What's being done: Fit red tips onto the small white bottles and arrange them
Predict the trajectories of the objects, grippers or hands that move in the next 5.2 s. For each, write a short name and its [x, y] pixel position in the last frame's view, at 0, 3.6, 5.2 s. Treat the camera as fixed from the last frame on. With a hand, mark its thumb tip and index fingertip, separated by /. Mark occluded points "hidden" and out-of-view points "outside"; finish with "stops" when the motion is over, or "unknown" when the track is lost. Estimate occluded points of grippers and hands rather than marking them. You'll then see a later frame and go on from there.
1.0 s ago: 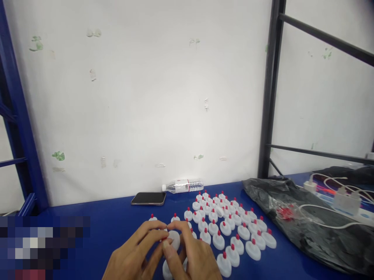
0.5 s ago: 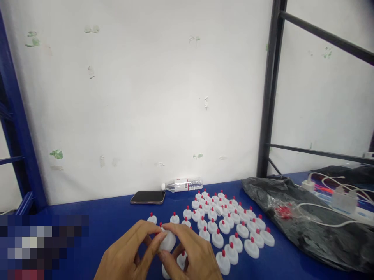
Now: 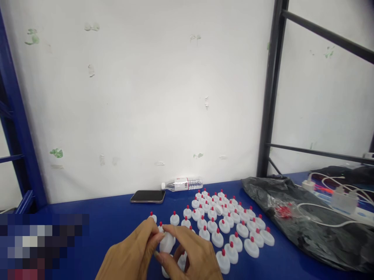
small white bottle with red tip: [167, 242] [149, 258] [148, 257]
left hand: [156, 232]/[156, 242] [144, 246]/[145, 258] [170, 250]/[171, 228]

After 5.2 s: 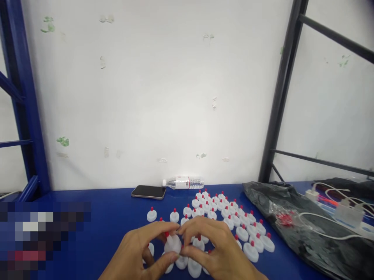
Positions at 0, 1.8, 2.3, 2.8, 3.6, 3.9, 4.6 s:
small white bottle with red tip: [149, 250] [142, 248] stops
small white bottle with red tip: [172, 244] [153, 252] stops
left hand: [171, 246]/[173, 224] [136, 239]/[148, 230] [134, 236]/[146, 244] [129, 240]/[146, 239] [137, 235]/[146, 242] stops
right hand: [182, 246]/[185, 249] [248, 205]/[247, 210] [246, 205]/[252, 215] stops

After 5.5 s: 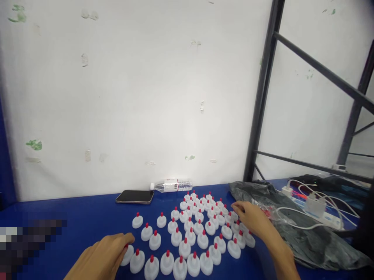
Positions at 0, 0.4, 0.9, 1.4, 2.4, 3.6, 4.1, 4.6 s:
small white bottle with red tip: [127, 254] [135, 237] [137, 237] [138, 232] [136, 238] stops
small white bottle with red tip: [137, 261] [137, 261] [137, 261] [137, 261] [138, 257] [132, 228] [132, 240] [133, 256]
left hand: [119, 244]/[134, 244] [122, 245]/[135, 230] [128, 247]/[139, 234] [131, 248]/[142, 241] [133, 247]/[142, 243] [128, 226]/[136, 227] [117, 243]/[139, 225] [128, 241]/[138, 243]
right hand: [236, 207]/[232, 209] [240, 203]/[236, 205] [246, 219]/[244, 222] [245, 219]/[243, 220] [238, 208]/[233, 207] [237, 211]/[233, 210] stops

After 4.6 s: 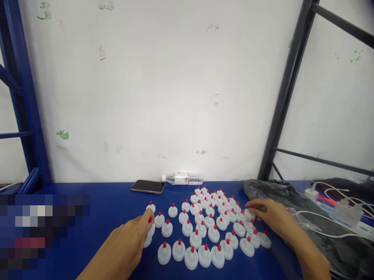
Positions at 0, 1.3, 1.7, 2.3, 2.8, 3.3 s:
small white bottle with red tip: [151, 229] hidden hidden [147, 236] [147, 236] [146, 216]
small white bottle with red tip: [250, 214] [249, 214] [249, 214] [249, 213] [250, 212] [253, 203]
left hand: [142, 226]/[151, 228] [147, 225]/[149, 234] [146, 226]/[150, 234] [148, 236]/[152, 233] [143, 239]/[153, 229] [144, 217]/[149, 208]
right hand: [250, 208]/[245, 208] [250, 208]/[245, 208] [250, 208]/[245, 208] [250, 208]/[247, 210] [251, 205]/[249, 209] [256, 199]/[252, 201]

